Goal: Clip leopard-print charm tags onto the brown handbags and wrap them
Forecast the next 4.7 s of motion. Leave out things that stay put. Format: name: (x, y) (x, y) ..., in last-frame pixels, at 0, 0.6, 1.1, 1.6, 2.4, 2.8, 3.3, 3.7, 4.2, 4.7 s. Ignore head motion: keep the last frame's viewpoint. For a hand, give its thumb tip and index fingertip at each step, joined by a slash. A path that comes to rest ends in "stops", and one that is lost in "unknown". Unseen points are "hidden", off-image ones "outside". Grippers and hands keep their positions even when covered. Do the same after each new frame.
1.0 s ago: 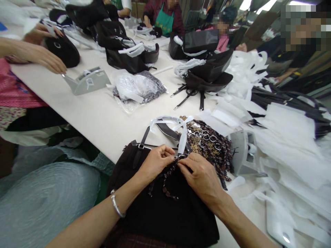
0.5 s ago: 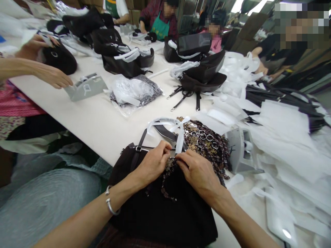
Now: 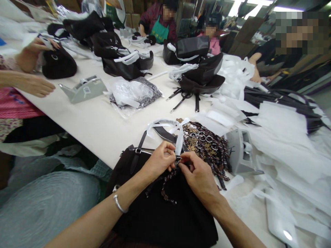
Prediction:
leopard-print charm tag: (170, 176) (170, 175) (173, 174) (175, 172) (177, 177) (175, 173) (173, 178) (172, 181) (171, 174) (170, 181)
left hand: (176, 157)/(175, 149) (173, 160)/(177, 160) (172, 157)/(174, 152) (173, 158)/(172, 153) (178, 158)/(174, 152) (175, 151)/(177, 148) (192, 156)/(193, 160) (192, 159)/(191, 163) (187, 152)/(186, 157) (185, 155)/(187, 160)
right hand: (182, 163)/(181, 159) (182, 163)/(180, 158) (184, 158)/(181, 160) (182, 157)/(179, 158) (182, 155)/(184, 157) (191, 148)/(191, 151) (196, 159)/(193, 162) (207, 164)/(207, 168) (194, 157)/(195, 152) (188, 156)/(187, 154)

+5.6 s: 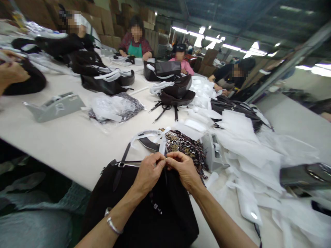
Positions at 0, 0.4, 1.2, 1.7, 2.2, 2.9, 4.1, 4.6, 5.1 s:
leopard-print charm tag: (155, 190) (158, 181) (157, 171) (152, 190) (142, 182) (147, 185) (147, 180) (149, 185) (144, 189)
white wrapping sheet: hidden hidden (243, 147) (266, 168) outside hidden (136, 208) (131, 210) (131, 216)
left hand: (165, 160)/(165, 166) (160, 164)/(158, 154) (166, 174)/(165, 169) (159, 180)/(159, 177) (153, 177)/(151, 174) (152, 180)/(154, 171) (141, 179)/(148, 167) (141, 195)/(149, 179) (145, 179)/(146, 175)
right hand: (166, 160)/(167, 159) (177, 162)/(176, 161) (249, 160)/(246, 152) (273, 147)/(270, 151) outside unknown

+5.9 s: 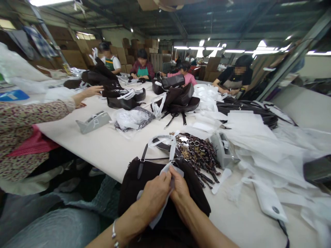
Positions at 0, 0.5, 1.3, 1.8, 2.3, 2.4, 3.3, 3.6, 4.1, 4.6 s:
leopard-print charm tag: hidden hidden (158, 180) (155, 181) (153, 186) hidden hidden hidden hidden hidden
white wrapping sheet: (159, 193) (160, 192) (154, 192) (151, 194) (152, 192) (152, 192) (152, 192) (152, 194) (151, 194) (153, 196)
left hand: (165, 183)/(171, 175) (173, 172)/(173, 172) (167, 169)/(167, 169) (166, 166)/(167, 169) (167, 172)/(168, 169) (167, 172)/(169, 169) (160, 173)/(168, 164) (161, 172)/(167, 162) (163, 171)/(160, 173) (167, 171)/(163, 172)
right hand: (169, 165)/(170, 168) (172, 162)/(171, 163) (173, 170)/(169, 173) (169, 171)/(167, 173) (169, 167)/(165, 170) (168, 166)/(165, 169) (167, 166)/(168, 165) (168, 164)/(169, 163) stops

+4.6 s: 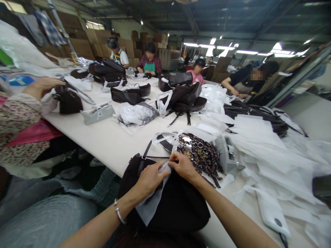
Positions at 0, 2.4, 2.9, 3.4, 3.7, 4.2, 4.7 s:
white wrapping sheet: (153, 195) (152, 186) (149, 189) (150, 191) (151, 188) (152, 186) (149, 192)

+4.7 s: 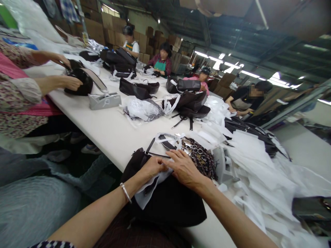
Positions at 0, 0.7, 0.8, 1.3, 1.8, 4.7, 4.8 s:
white wrapping sheet: (152, 186) (152, 192) (152, 192) (150, 195) (149, 197) (157, 187) (156, 187)
left hand: (171, 168)/(165, 169) (168, 171)/(165, 173) (164, 173)/(163, 177) (155, 184)/(153, 184) (151, 184)/(154, 179) (155, 195)/(155, 186) (156, 195)/(156, 186)
right hand: (172, 168)/(164, 161) (171, 177)/(170, 167) (171, 176)/(170, 168) (162, 190)/(162, 190) (156, 184)/(156, 181) (208, 176)/(208, 171) (191, 178)/(191, 172)

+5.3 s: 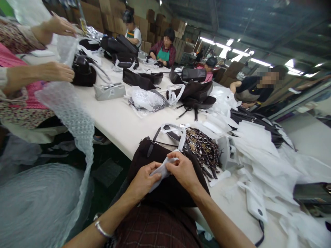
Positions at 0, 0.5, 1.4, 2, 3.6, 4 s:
dark brown handbag: (168, 176) (168, 176) (168, 176) (168, 176) (167, 162) (163, 129)
white wrapping sheet: (162, 171) (163, 170) (158, 176) (156, 178) (157, 162) (152, 115)
left hand: (163, 175)/(166, 169) (164, 175)/(164, 169) (163, 174)/(162, 170) (160, 176)/(159, 173) (147, 161)/(148, 153) (132, 100)/(126, 96)
right hand: (169, 164)/(168, 157) (168, 165)/(174, 150) (168, 168)/(158, 162) (168, 171)/(157, 159) (198, 165)/(193, 166) (194, 108)/(191, 110)

